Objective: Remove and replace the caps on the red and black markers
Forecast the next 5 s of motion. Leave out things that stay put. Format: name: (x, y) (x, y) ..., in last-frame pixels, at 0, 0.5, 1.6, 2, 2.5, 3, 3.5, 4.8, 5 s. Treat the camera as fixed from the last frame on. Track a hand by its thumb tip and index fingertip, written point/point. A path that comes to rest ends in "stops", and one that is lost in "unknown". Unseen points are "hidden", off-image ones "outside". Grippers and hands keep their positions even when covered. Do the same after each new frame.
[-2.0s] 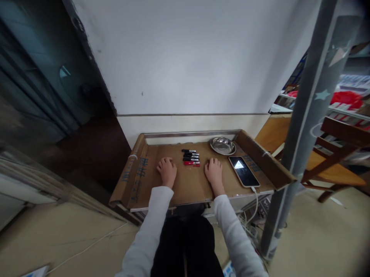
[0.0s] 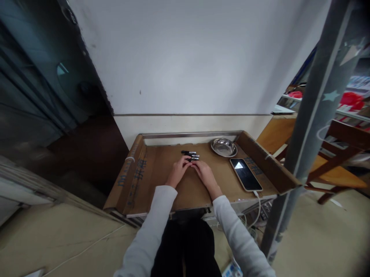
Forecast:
left hand: (191, 163)/(190, 157) (195, 170)/(194, 167) (189, 161)/(189, 158) (189, 161)/(189, 157) (188, 160)/(188, 156) (186, 161)/(186, 158) (187, 161)/(189, 160) (191, 160)/(193, 159) (190, 161)/(193, 160)
right hand: (193, 166)/(190, 163) (204, 160)/(203, 161) (199, 163)/(197, 158) (198, 164)/(196, 159) (198, 164)/(195, 160) (204, 162)/(199, 158) (206, 161)/(201, 158) (202, 163)/(197, 160) (201, 164)/(197, 161)

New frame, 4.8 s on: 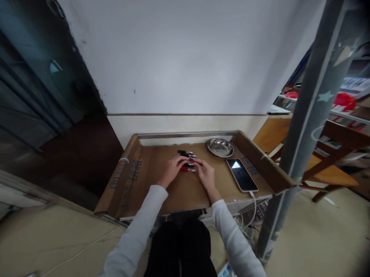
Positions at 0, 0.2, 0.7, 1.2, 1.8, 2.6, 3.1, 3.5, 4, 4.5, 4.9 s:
red marker: (187, 169) (187, 169) (187, 169) (187, 172) (187, 164) (188, 166) (189, 164) (164, 157) stops
left hand: (187, 161)/(189, 160) (185, 161)/(189, 161) (189, 165)/(189, 158) (191, 174)/(189, 171) (188, 168)/(189, 165) (189, 169)/(190, 166) (190, 166)/(191, 163) (168, 157)/(168, 157) (184, 163)/(188, 164) (179, 166)/(185, 166) (182, 167)/(184, 164)

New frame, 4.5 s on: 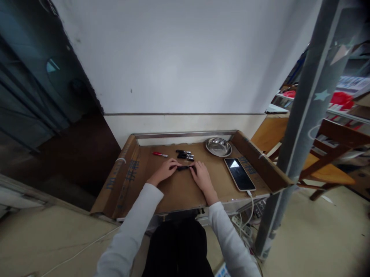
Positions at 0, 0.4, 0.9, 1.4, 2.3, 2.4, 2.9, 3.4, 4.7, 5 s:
black marker: (184, 168) (186, 171) (186, 171) (186, 171) (185, 164) (185, 164) (163, 160) (158, 156) stops
left hand: (177, 166)/(183, 166) (179, 167)/(182, 164) (183, 165)/(184, 163) (187, 165)/(185, 161) (185, 167)/(186, 164) (184, 167)/(186, 163) (162, 162)/(166, 159) (169, 157)/(171, 152) (185, 163)/(190, 156) (189, 166)/(189, 164)
right hand: (192, 168)/(190, 167) (192, 166)/(190, 165) (192, 167)/(189, 165) (190, 169)/(187, 166) (197, 166)/(195, 164) (195, 167)/(191, 162) (197, 166)/(193, 162) (195, 162)/(193, 160) (193, 163)/(190, 161) (197, 162)/(195, 162)

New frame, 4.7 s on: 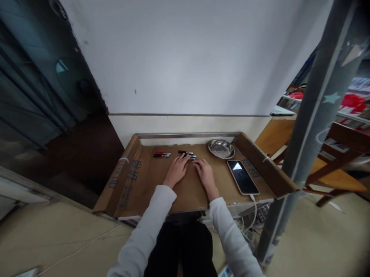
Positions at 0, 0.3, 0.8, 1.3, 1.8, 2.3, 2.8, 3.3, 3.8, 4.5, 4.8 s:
black marker: (189, 158) (188, 166) (184, 162) (159, 158) stops
black marker: (191, 155) (191, 155) (191, 155) (188, 156) (190, 160) (189, 159) (191, 160) (190, 161) stops
left hand: (188, 164)/(193, 157) (192, 167)/(192, 165) (186, 163)/(187, 160) (169, 161)/(173, 156) (183, 163)/(188, 159) (192, 167)/(193, 166) (189, 161)/(191, 160) (187, 159)/(186, 159) (190, 162)/(189, 163) (191, 166)/(191, 164) (191, 166)/(194, 164)
right hand: (196, 164)/(192, 162) (200, 164)/(197, 163) (191, 169)/(191, 154) (197, 164)/(194, 158) (196, 163)/(196, 163) (200, 162)/(199, 162) (197, 163)/(195, 162) (196, 163)/(194, 162) (197, 163)/(195, 161) (203, 165)/(202, 165) (199, 166)/(196, 164)

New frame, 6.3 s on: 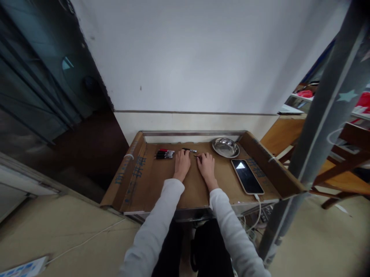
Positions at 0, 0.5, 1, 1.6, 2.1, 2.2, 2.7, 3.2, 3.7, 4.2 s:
black marker: (190, 150) (190, 150) (190, 150) (189, 151) (192, 163) (192, 164) (186, 164) (165, 161) stops
left hand: (188, 157)/(190, 152) (190, 157)/(190, 156) (190, 155)/(192, 155) (191, 155)/(193, 152) (196, 164)/(194, 162) (196, 166)/(195, 164) (189, 166)/(190, 163) (171, 162)/(173, 158) (181, 176)/(185, 176) (166, 168)/(163, 159)
right hand: (199, 158)/(199, 157) (198, 158)/(197, 158) (200, 157)/(197, 156) (195, 159)/(193, 159) (204, 166)/(204, 166) (204, 167)/(202, 166) (192, 177)/(195, 160) (238, 176)/(258, 173) (239, 176)/(255, 174) (205, 174)/(208, 167)

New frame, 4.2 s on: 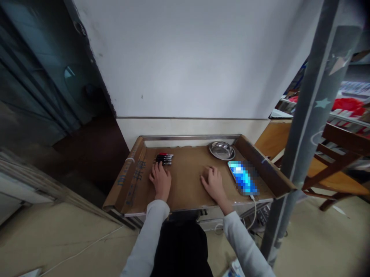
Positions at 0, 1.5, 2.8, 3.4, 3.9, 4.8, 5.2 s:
black marker: (164, 161) (164, 161) (163, 161) (179, 174) (190, 167) (191, 163) (192, 163)
black marker: (164, 163) (188, 160) (191, 158) stops
left hand: (165, 171)/(163, 162) (185, 160)/(186, 159) (176, 162)/(177, 160) (176, 177)/(176, 175) (193, 162)/(192, 158) (182, 165)/(186, 161) (190, 171)/(194, 169)
right hand: (203, 176)/(206, 170) (195, 162)/(195, 159) (200, 166)/(199, 166) (188, 169)/(186, 167) (191, 163)/(188, 163) (192, 172)/(186, 166) (197, 170)/(196, 169)

